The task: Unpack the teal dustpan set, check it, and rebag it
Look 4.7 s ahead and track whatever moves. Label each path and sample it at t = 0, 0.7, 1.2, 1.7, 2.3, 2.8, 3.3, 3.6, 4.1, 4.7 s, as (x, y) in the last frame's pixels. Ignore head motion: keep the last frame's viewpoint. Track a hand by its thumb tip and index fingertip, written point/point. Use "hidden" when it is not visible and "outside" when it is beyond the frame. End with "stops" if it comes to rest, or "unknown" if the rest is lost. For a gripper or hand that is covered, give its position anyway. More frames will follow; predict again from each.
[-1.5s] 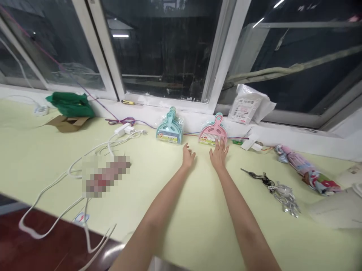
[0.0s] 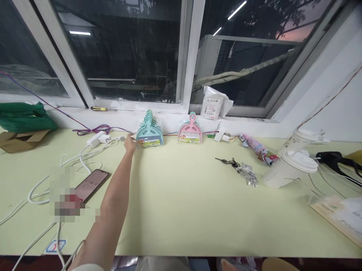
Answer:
teal dustpan: (149, 134) (176, 158) (178, 161) (182, 159) (183, 167) (194, 161) (175, 162) (183, 169) (181, 164) (174, 176)
teal brush with blue bristles: (149, 135) (176, 159) (177, 159) (181, 158) (183, 166) (193, 158) (174, 161) (183, 169) (207, 166) (209, 178)
colorful label card: (149, 142) (177, 161) (181, 166) (185, 165) (188, 169) (196, 163) (205, 158) (221, 162) stops
clear plastic bag: (149, 134) (176, 158) (178, 162) (182, 161) (166, 163) (139, 157) (131, 160) stops
left hand: (142, 140)/(135, 135) (164, 161)/(167, 156) (174, 167)/(172, 160) (178, 169)/(175, 159) (165, 160)/(164, 160) (146, 156)/(140, 152) (164, 158)/(165, 159) (175, 164)/(176, 161) (171, 162)/(172, 158) (163, 168)/(161, 170)

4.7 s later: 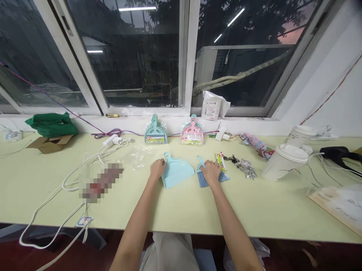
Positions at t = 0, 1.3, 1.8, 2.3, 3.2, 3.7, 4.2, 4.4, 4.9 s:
teal dustpan: (178, 172) (201, 169) (199, 171) stops
teal brush with blue bristles: (209, 173) (197, 172) (197, 169) stops
bagged pink dustpan set: (192, 133) (192, 133) (185, 140) (186, 139) (186, 135) (189, 130) stops
left hand: (167, 164)/(166, 166) (187, 164)/(189, 164) stops
right hand: (203, 167)/(206, 165) (193, 162)/(191, 158) (192, 154)/(188, 146) (194, 154)/(191, 154) (191, 145)/(189, 145) (193, 141)/(191, 139) (193, 139)/(191, 135) (193, 138)/(191, 134) (191, 140)/(188, 138)

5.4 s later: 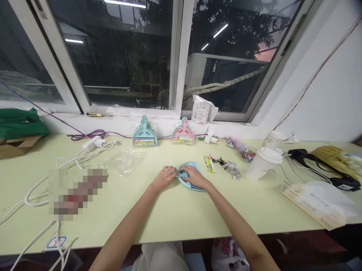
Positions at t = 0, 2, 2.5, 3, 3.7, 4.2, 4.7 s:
teal dustpan: (191, 175) hidden (162, 162) (162, 163) (164, 162) (167, 164) (173, 167)
teal brush with blue bristles: (191, 178) hidden (161, 161) (161, 162) (163, 161) (166, 163) (172, 164)
colorful label card: (209, 163) (209, 163) (209, 163) (200, 168) (187, 175) (189, 164) (174, 172)
right hand: (183, 178)/(179, 172) (186, 192)/(176, 186) unknown

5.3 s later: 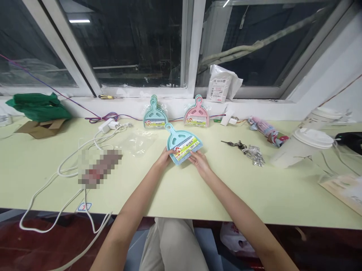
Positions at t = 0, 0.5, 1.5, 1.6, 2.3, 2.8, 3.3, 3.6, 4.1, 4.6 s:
teal dustpan: (183, 145) (187, 146) (185, 154) (184, 156) (187, 146) (190, 144) (193, 141) (190, 141) (170, 161) (183, 146)
teal brush with blue bristles: (182, 142) (185, 143) (183, 152) (182, 153) (185, 144) (188, 141) (191, 138) (188, 138) (168, 159) (182, 144)
colorful label card: (186, 149) (191, 150) (190, 155) (188, 157) (190, 150) (193, 149) (195, 146) (192, 147) (176, 164) (187, 152)
clear plastic bag: (139, 142) (139, 142) (159, 138) (161, 138) (166, 136) (180, 139) (189, 142) (186, 142) (167, 162) (183, 148)
left hand: (178, 152)/(178, 144) (160, 143)/(156, 139) (164, 146)/(167, 145) (169, 146)/(172, 146) (171, 143)/(165, 136) (180, 148)/(182, 143) (189, 152)/(190, 146) (184, 149)/(186, 144) (169, 143)/(181, 137) (167, 141)/(182, 140)
right hand: (190, 150)/(191, 148) (192, 150)/(195, 149) (191, 156)/(193, 153) (189, 156)/(191, 154) (193, 151)/(196, 149) (194, 150)/(197, 148) (196, 148)/(199, 146) (194, 149)/(197, 146) (181, 162)/(181, 159) (189, 152)/(192, 151)

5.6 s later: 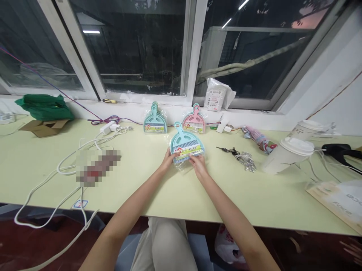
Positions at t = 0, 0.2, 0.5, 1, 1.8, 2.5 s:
colorful label card: (188, 152) (189, 153) (182, 153) (181, 154) (188, 153) (188, 151)
right hand: (189, 154)/(192, 152) (188, 155)/(191, 153) (198, 157)/(196, 154) (195, 154)/(192, 152) (198, 154)/(199, 151) (199, 152)/(201, 148)

